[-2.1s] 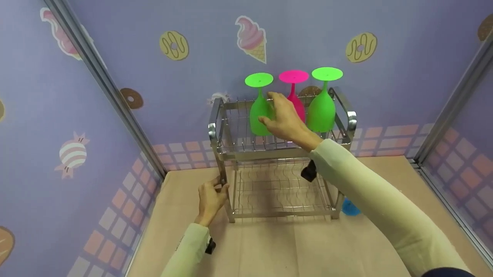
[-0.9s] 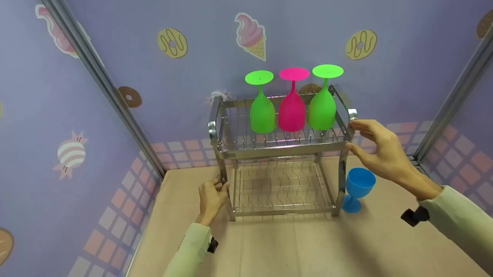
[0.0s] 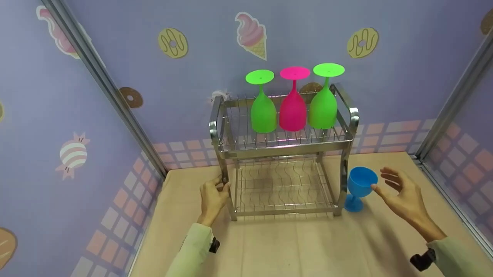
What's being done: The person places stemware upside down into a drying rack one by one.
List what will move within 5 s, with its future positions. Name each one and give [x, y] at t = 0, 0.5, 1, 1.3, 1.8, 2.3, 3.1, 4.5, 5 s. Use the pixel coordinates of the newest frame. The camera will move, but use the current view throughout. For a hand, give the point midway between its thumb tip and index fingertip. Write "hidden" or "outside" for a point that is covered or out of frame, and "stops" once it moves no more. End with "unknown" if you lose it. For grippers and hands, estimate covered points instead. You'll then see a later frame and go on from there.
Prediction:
blue plastic goblet: [360, 187] [360, 187] [358, 187] [357, 187] [366, 184] [371, 182] [355, 190] [319, 198] [318, 198]
left hand: [226, 177] [227, 177] [227, 179] [227, 179] [225, 177] [223, 179] [241, 196] [284, 193] [291, 195]
right hand: [373, 174] [367, 190] [356, 188] [357, 187] [363, 183] [368, 183] [357, 191] [317, 194] [312, 197]

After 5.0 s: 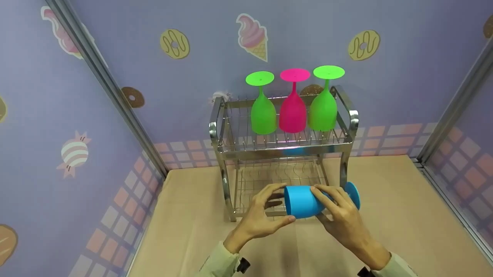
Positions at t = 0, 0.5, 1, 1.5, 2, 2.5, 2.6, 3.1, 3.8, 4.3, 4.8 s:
blue plastic goblet: [310, 201] [306, 202] [303, 198] [309, 198] [312, 197] [313, 193] [315, 189] [304, 154] [260, 112] [236, 103] [230, 102]
left hand: [289, 197] [286, 200] [278, 197] [283, 197] [285, 196] [276, 190] [266, 186] [224, 175] [223, 180] stops
right hand: [311, 200] [307, 201] [312, 210] [312, 198] [311, 194] [313, 189] [314, 185] [301, 152] [258, 109] [233, 99] [228, 99]

